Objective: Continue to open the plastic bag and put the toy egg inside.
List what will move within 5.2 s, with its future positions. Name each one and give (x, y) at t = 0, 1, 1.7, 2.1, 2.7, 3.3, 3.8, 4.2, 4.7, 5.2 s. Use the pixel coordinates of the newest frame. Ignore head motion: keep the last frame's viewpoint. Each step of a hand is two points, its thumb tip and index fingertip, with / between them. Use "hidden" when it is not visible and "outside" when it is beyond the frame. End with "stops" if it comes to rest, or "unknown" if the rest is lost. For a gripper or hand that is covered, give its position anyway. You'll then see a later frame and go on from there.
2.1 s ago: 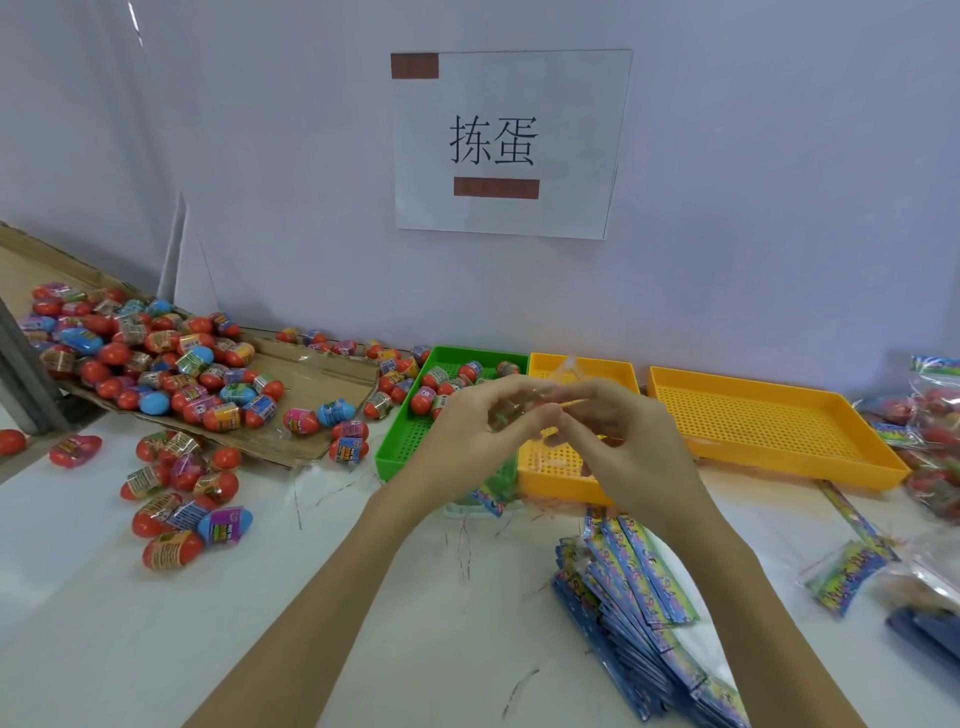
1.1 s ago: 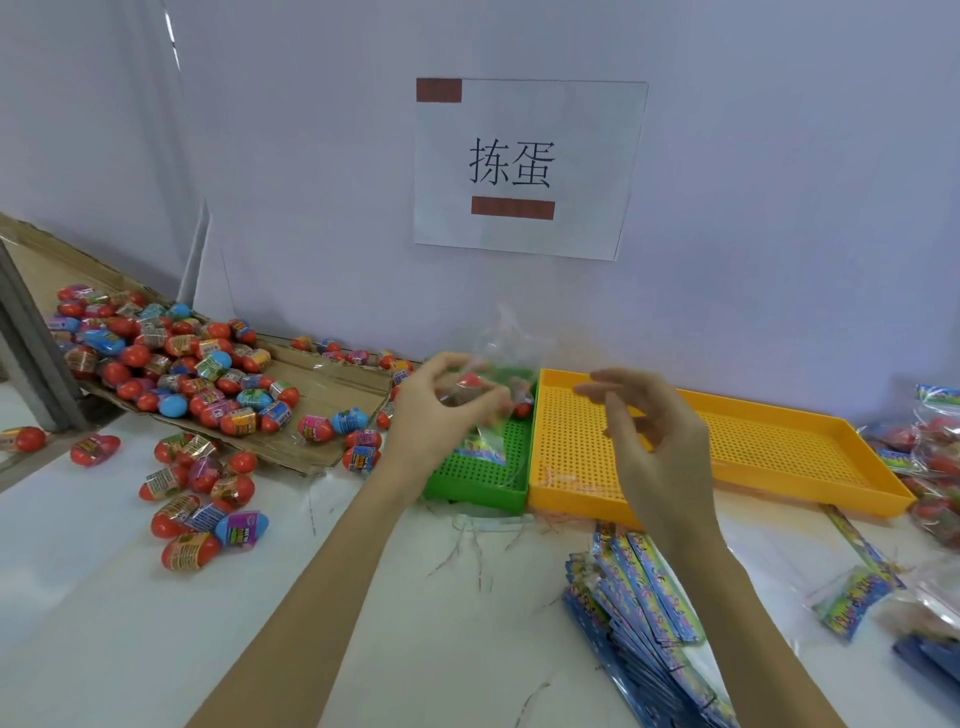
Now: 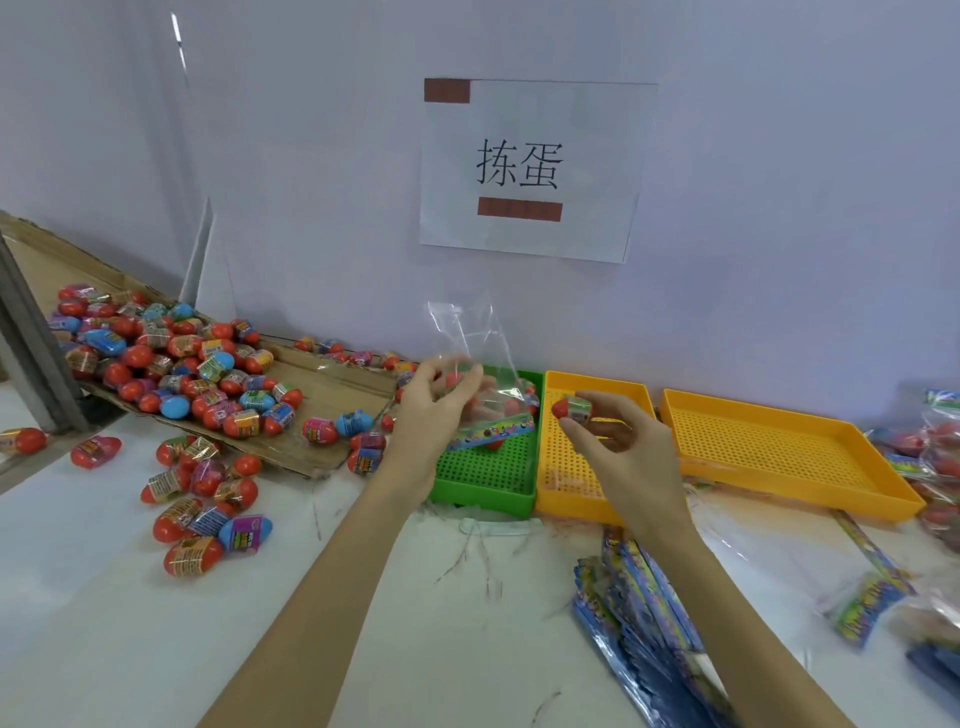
clear plastic bag with colorful header: (483, 383) (554, 429) (533, 455) (525, 467) (534, 473) (531, 468) (418, 377) (482, 379) (523, 407) (537, 404)
red toy egg with brown label: (480, 393) (529, 415) (514, 440) (505, 455) (515, 466) hidden hidden hidden hidden hidden
red toy egg with green label: (571, 408) (576, 405) (564, 437) (566, 446) (558, 469) (537, 485) hidden hidden hidden hidden
red toy egg with blue label: hidden hidden hidden hidden hidden hidden hidden (534, 406) (591, 386) (579, 380)
left hand: (483, 373)/(471, 363) (562, 424)/(566, 400) (556, 408)/(554, 407) (553, 415)/(558, 415) (560, 431)/(564, 419) (556, 460)/(561, 438) (448, 381)/(415, 367) (503, 401)/(469, 369) (538, 428)/(527, 387) (541, 434)/(537, 376)
right hand: (563, 421)/(577, 393) (591, 415)/(579, 383) (558, 455)/(560, 425) (594, 442)/(573, 425) (583, 442)/(563, 435) (603, 423)/(594, 414) (483, 433)/(476, 405) (552, 396)/(548, 398) (573, 392)/(583, 362) (577, 392)/(593, 355)

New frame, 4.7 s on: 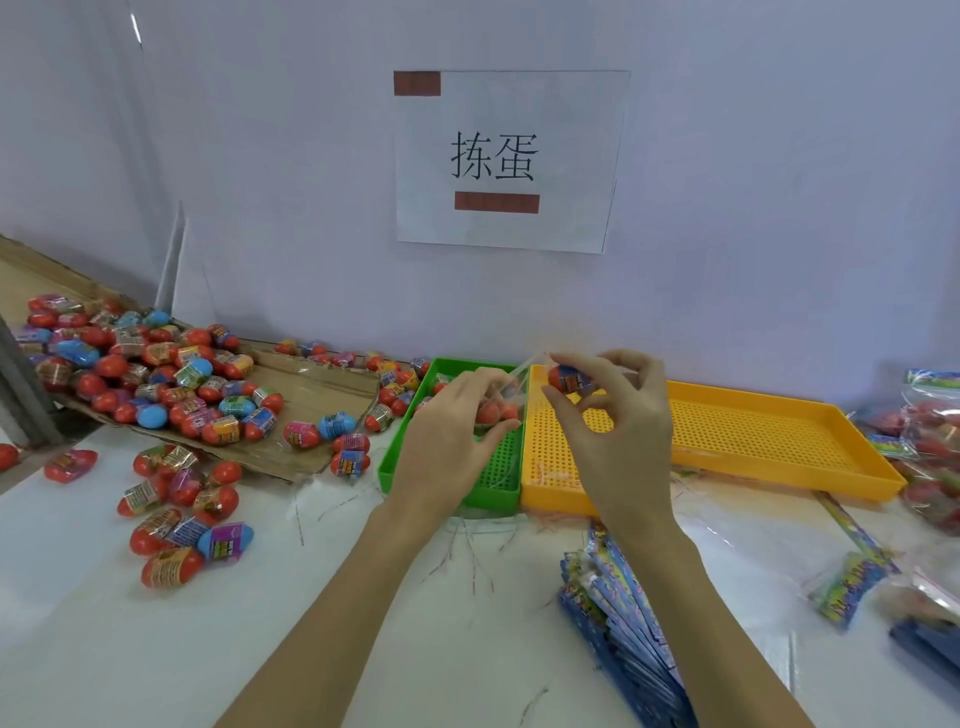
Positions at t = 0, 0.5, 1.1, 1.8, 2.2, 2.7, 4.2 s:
clear plastic bag with colorful header: (502, 402) (516, 399) (516, 413) (392, 388) (355, 377) (472, 397) (517, 430)
red toy egg with blue label: (569, 378) (556, 373) (510, 408) (380, 392) (348, 382) (452, 395) (501, 428)
red toy egg with pink label: hidden hidden hidden hidden (426, 410) (571, 420) (534, 423)
left hand: (519, 422)/(507, 382) (522, 429)/(516, 370) (528, 422)/(522, 374) (424, 372)/(394, 369) (387, 351)/(332, 353) (501, 395)/(468, 360) (542, 432)/(542, 367)
right hand: (551, 386)/(560, 355) (554, 386)/(569, 347) (534, 402)/(523, 400) (510, 427)/(486, 410) (424, 431)/(420, 394) (545, 412)/(563, 400) (547, 423)/(531, 408)

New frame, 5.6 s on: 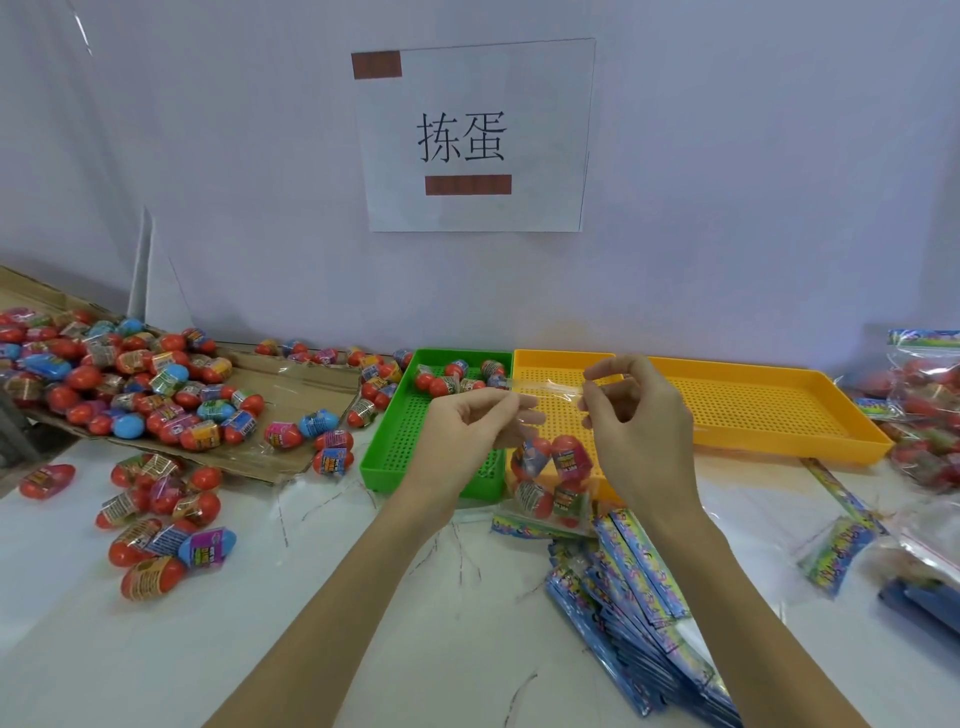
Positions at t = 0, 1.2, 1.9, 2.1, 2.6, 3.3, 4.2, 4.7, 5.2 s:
clear plastic bag with colorful header: (549, 468) (537, 469) (531, 471) (532, 472) (532, 469) (535, 468) (541, 471) (541, 470) (522, 501)
red toy egg with green label: (567, 503) (555, 501) (546, 508) (547, 508) (548, 503) (556, 493) (563, 492) (563, 490) (547, 452)
red toy egg with blue label: (530, 458) (520, 456) (519, 460) (520, 460) (517, 457) (517, 451) (522, 452) (520, 453) (503, 445)
red toy egg with pink label: (570, 458) (558, 454) (554, 461) (555, 461) (555, 458) (553, 447) (558, 448) (555, 446) (519, 478)
thin clear adhesive backing strip: (552, 389) (630, 389) (633, 446) (629, 448) hidden hidden hidden hidden hidden
left hand: (512, 399)/(533, 404) (496, 403)/(507, 397) (498, 404)/(508, 399) (499, 402)/(510, 398) (495, 398)/(507, 394) (503, 416)/(499, 401) (490, 420)/(500, 405) (498, 427)/(497, 412) (535, 434)/(531, 425)
right hand: (592, 382)/(591, 372) (688, 371)/(687, 375) (684, 416)/(644, 428) (644, 385)/(635, 423) (619, 372)/(594, 422) (572, 410)/(568, 412) (590, 415)/(577, 415) (609, 418)/(580, 420) (553, 406)/(536, 393)

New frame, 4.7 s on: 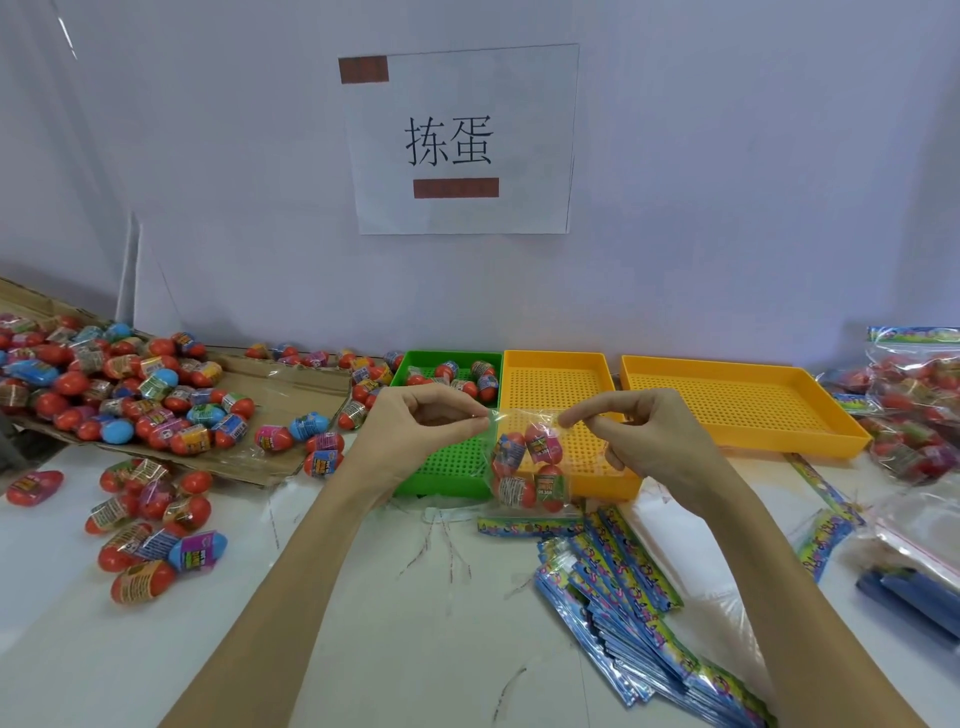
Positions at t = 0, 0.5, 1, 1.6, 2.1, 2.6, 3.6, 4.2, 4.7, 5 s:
clear plastic bag with colorful header: (530, 468) (510, 499) (502, 424) (521, 434) (504, 391) (520, 416) (516, 442) (505, 431) (492, 432) (522, 363)
red toy egg with brown label: (514, 491) hidden hidden hidden hidden hidden (494, 464) (478, 450) (470, 453) hidden
red toy egg with green label: (550, 488) (535, 450) (519, 412) hidden hidden hidden (496, 424) (483, 413) hidden hidden
red toy egg with blue label: (509, 452) (491, 444) (473, 436) (494, 451) (488, 411) (501, 420) (528, 438) (520, 427) (510, 427) (519, 411)
red toy egg with pink label: (543, 444) (507, 476) (478, 406) (490, 420) (472, 387) (494, 412) (545, 465) (527, 461) (516, 460) (533, 399)
left hand: (486, 427)/(486, 412) (522, 432)/(519, 424) (463, 374)/(463, 379) (494, 394)/(484, 409) (453, 360)/(471, 379) (496, 389)/(515, 406) (480, 367)/(482, 393) (449, 351)/(447, 366) (443, 351)/(440, 364) (473, 351)/(477, 364)
right hand: (596, 416)/(567, 419) (540, 405)/(523, 392) (549, 403)/(568, 426) (561, 392)/(575, 417) (542, 408)/(531, 422) (572, 390)/(572, 421) (544, 406)/(529, 413) (556, 386)/(541, 402) (529, 432)/(521, 436) (562, 386)/(549, 388)

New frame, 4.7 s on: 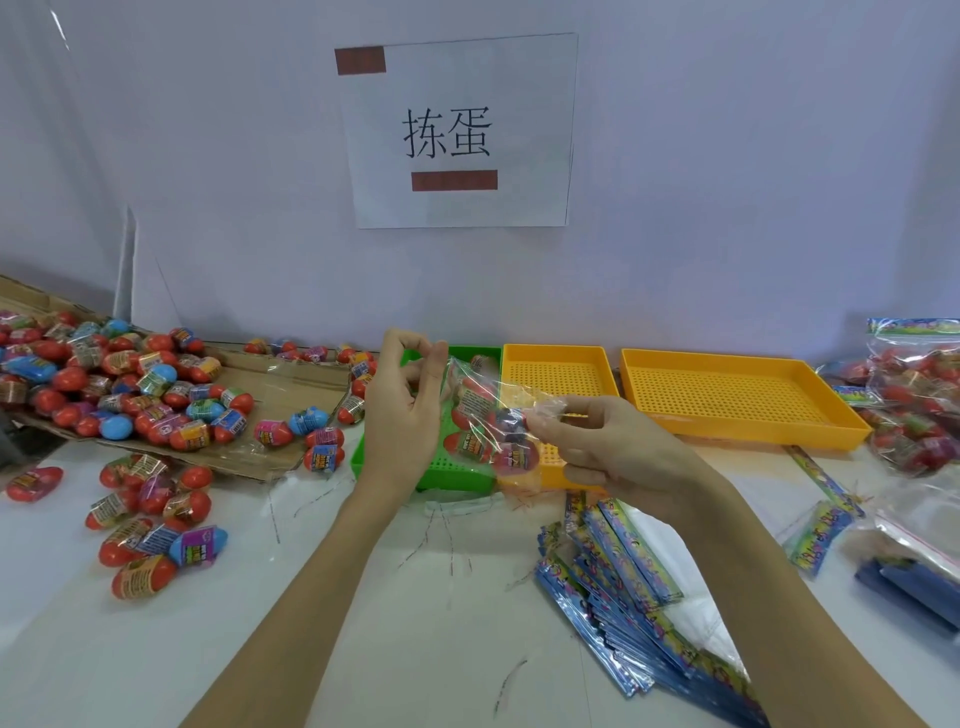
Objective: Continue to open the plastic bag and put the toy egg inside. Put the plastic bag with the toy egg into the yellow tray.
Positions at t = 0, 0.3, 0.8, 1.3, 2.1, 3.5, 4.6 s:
clear plastic bag with colorful header: (492, 425) (522, 355) (522, 359) (514, 351) (554, 411) (754, 283) (949, 399)
red toy egg with blue label: (510, 420) (519, 404) (533, 379) (533, 375) hidden hidden hidden
red toy egg with pink label: (516, 453) (532, 392) (505, 391) (503, 383) hidden hidden hidden
left hand: (443, 344)/(440, 357) (472, 344)/(477, 358) (509, 409)/(490, 362) (481, 386)/(482, 369) (513, 427)/(530, 417) (459, 370)/(467, 369) (500, 415)/(499, 385)
right hand: (529, 425)/(521, 429) (562, 379)/(549, 381) (558, 386)/(559, 404) (578, 366)/(554, 394) (613, 378)/(577, 420) (762, 328)/(751, 326) (630, 473)/(648, 483)

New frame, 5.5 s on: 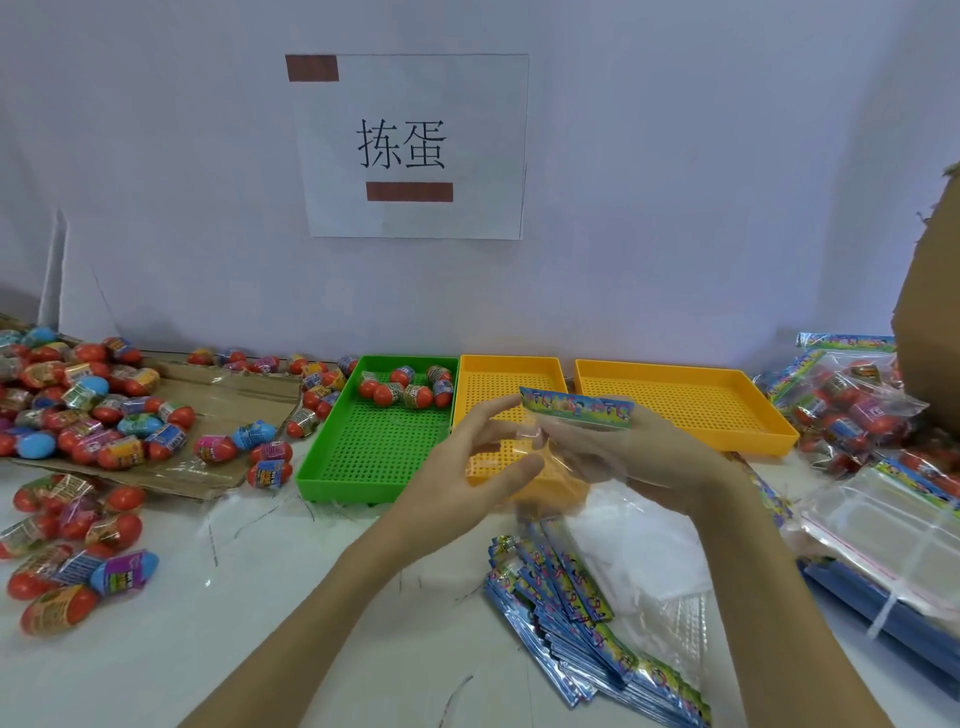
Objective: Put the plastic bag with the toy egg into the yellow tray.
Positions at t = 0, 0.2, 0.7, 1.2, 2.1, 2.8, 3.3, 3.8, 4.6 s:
clear plastic bag with colorful header: (567, 447) (563, 425) (514, 426) (473, 436) (483, 451) (475, 466) (493, 437) (483, 411) (477, 404)
left hand: (542, 460)/(533, 406) (530, 463)/(521, 458) (469, 389)/(479, 434) (447, 389)/(439, 394) (475, 421)/(473, 416) (486, 437)/(474, 414) (465, 428)/(461, 421) (461, 407)/(463, 395) (460, 418)/(451, 412)
right hand: (543, 425)/(534, 448) (548, 397)/(540, 409) (554, 417)/(543, 406) (479, 421)/(474, 372) (481, 393)/(495, 363) (483, 437)/(490, 447) (524, 389)/(527, 396) (515, 395)/(510, 411) (519, 396)/(486, 404)

